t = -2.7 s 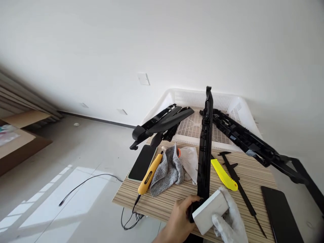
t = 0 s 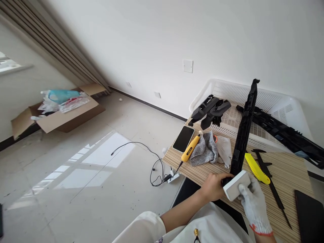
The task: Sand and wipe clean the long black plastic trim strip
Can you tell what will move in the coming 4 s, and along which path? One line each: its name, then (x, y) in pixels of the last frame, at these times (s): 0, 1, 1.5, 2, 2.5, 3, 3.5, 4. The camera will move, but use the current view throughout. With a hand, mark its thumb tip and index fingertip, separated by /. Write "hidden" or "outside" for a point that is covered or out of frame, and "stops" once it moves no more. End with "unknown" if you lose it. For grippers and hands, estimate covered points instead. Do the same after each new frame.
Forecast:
long black plastic trim strip: (244, 132) (235, 129) (244, 132) (243, 132) (244, 139) (243, 137) (243, 138) (241, 134)
white and grey sanding block: (236, 185) (233, 188) (233, 188) (236, 184) (245, 179) (246, 180) (235, 187) (242, 186)
left hand: (231, 191)/(236, 178) (230, 188)/(231, 176) (232, 191)/(236, 179) (232, 190)/(235, 179) (237, 192)/(235, 183) (235, 195)/(233, 183) (233, 194)/(232, 186) (231, 192)/(231, 182)
right hand: (238, 180)/(242, 172) (240, 182)/(243, 177) (243, 179)/(245, 180) (248, 176)/(245, 176) (250, 175)/(249, 176) (257, 180)/(253, 180) (250, 180)/(245, 182) (254, 186)/(250, 186)

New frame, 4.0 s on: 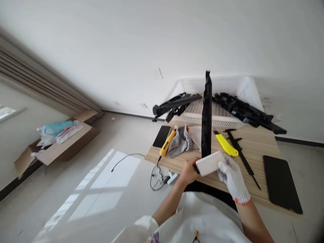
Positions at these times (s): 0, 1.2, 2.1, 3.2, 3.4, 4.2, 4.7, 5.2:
long black plastic trim strip: (207, 118) (206, 111) (207, 115) (206, 118) (202, 118) (204, 125) (212, 124) (209, 127)
white and grey sanding block: (211, 163) hidden (213, 158) (209, 151) (225, 150) (221, 158) stops

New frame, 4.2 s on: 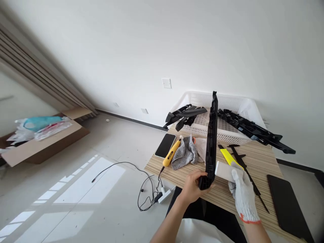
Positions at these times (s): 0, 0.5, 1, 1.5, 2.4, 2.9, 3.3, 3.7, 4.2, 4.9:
long black plastic trim strip: (212, 138) (220, 137) (216, 140) (216, 136) (212, 134) (212, 133) (212, 132) (213, 133) (214, 134) (216, 133)
white and grey sanding block: (228, 173) (228, 173) (226, 172) (227, 172) (220, 166) (215, 163) (212, 164) (217, 166) (217, 168) (220, 166)
right hand: (232, 168)/(231, 163) (228, 175)/(235, 164) (227, 174)/(231, 167) (229, 172)/(233, 168) (226, 163)/(227, 161) (222, 161)/(221, 162) (221, 162)/(220, 164) (223, 164)/(221, 167) (223, 167)/(221, 171) (228, 166)/(225, 171)

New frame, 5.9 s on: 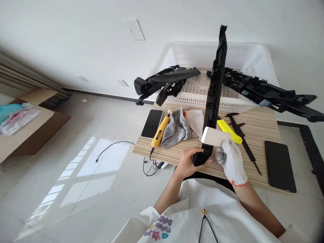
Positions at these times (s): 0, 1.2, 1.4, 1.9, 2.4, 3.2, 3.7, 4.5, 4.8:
long black plastic trim strip: (214, 95) (211, 103) (210, 107) (210, 107) (211, 110) (217, 88) (206, 91) (203, 89) (205, 88)
white and grey sanding block: (216, 138) (208, 142) (206, 140) (206, 139) (211, 142) (211, 145) (208, 142) (216, 138) (208, 143)
right hand: (223, 140)/(222, 144) (220, 143)/(223, 146) (217, 140)/(220, 147) (215, 139)/(217, 146) (221, 146)/(222, 150) (216, 141)/(218, 142) (217, 137)/(219, 142) (223, 136)/(224, 141) (217, 139)/(219, 143)

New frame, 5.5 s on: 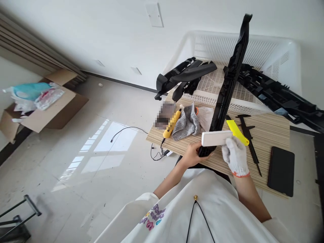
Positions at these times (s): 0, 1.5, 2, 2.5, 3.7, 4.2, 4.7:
long black plastic trim strip: (226, 91) (225, 92) (227, 93) (224, 92) (223, 93) (219, 100) (229, 113)
white and grey sanding block: (217, 138) (227, 138) (220, 139) (217, 138) (223, 134) (236, 132) (220, 154)
left hand: (212, 156)/(211, 148) (212, 159)/(210, 150) (212, 159)/(210, 151) (212, 158)/(210, 151) (211, 157)/(207, 150) (211, 155)/(205, 148) (210, 172)/(219, 157)
right hand: (226, 138)/(227, 142) (226, 145)/(237, 134) (226, 134)/(225, 138) (226, 134)/(224, 137) (223, 139)/(227, 138) (230, 148)/(240, 131) (209, 144)/(204, 134)

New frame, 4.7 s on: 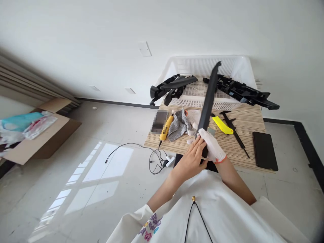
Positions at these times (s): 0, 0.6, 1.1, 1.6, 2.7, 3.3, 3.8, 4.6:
long black plastic trim strip: (208, 106) (210, 104) (218, 84) (195, 65) (201, 65) (199, 76) (204, 84) (202, 96)
yellow corded rotary tool: (167, 127) (168, 126) (174, 126) (175, 56) (178, 42) (178, 49) (189, 54) (193, 82)
left hand: (204, 159)/(207, 143) (167, 135)/(162, 134) (168, 134)/(172, 139) (181, 62)/(178, 64) (179, 53)/(180, 48) (176, 62)/(180, 60) (183, 71)/(188, 73) (190, 97)/(191, 97)
right hand: (197, 132)/(193, 127) (205, 130)/(198, 137) (212, 105)/(198, 116) (189, 79)/(187, 82) (195, 79)/(194, 88) (196, 101)/(195, 109) (201, 108)/(200, 115) (198, 123)/(197, 128)

